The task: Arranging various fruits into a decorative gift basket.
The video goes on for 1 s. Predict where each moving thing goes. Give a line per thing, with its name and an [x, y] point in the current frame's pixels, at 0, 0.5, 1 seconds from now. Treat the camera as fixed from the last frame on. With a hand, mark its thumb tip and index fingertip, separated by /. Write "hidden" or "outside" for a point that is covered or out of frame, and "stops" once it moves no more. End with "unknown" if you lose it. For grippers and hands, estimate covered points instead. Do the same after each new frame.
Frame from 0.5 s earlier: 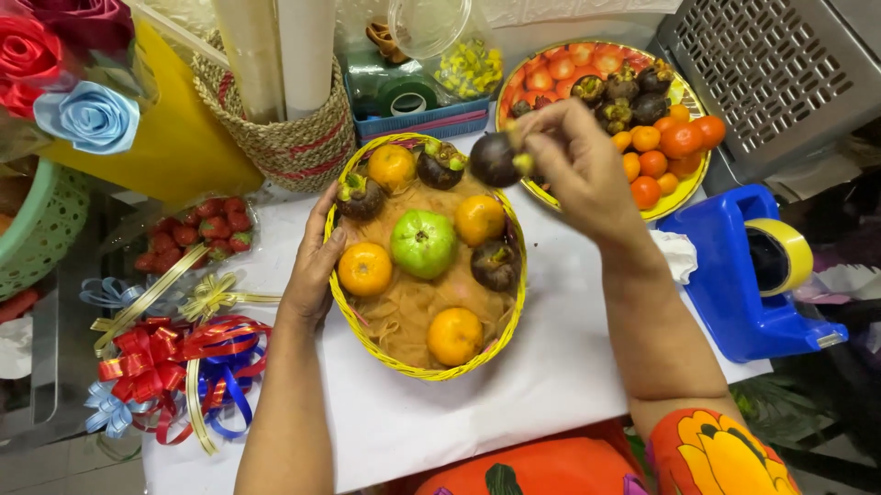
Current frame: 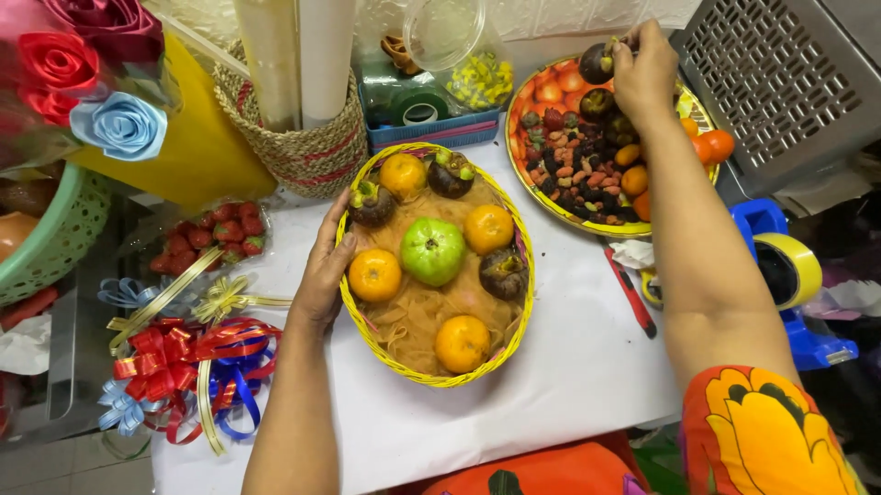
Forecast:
dark purple mangosteen: [597, 62] [607, 78] [607, 78]
right hand: [624, 42]/[631, 48] [620, 60]/[630, 57] [653, 205]/[669, 204]

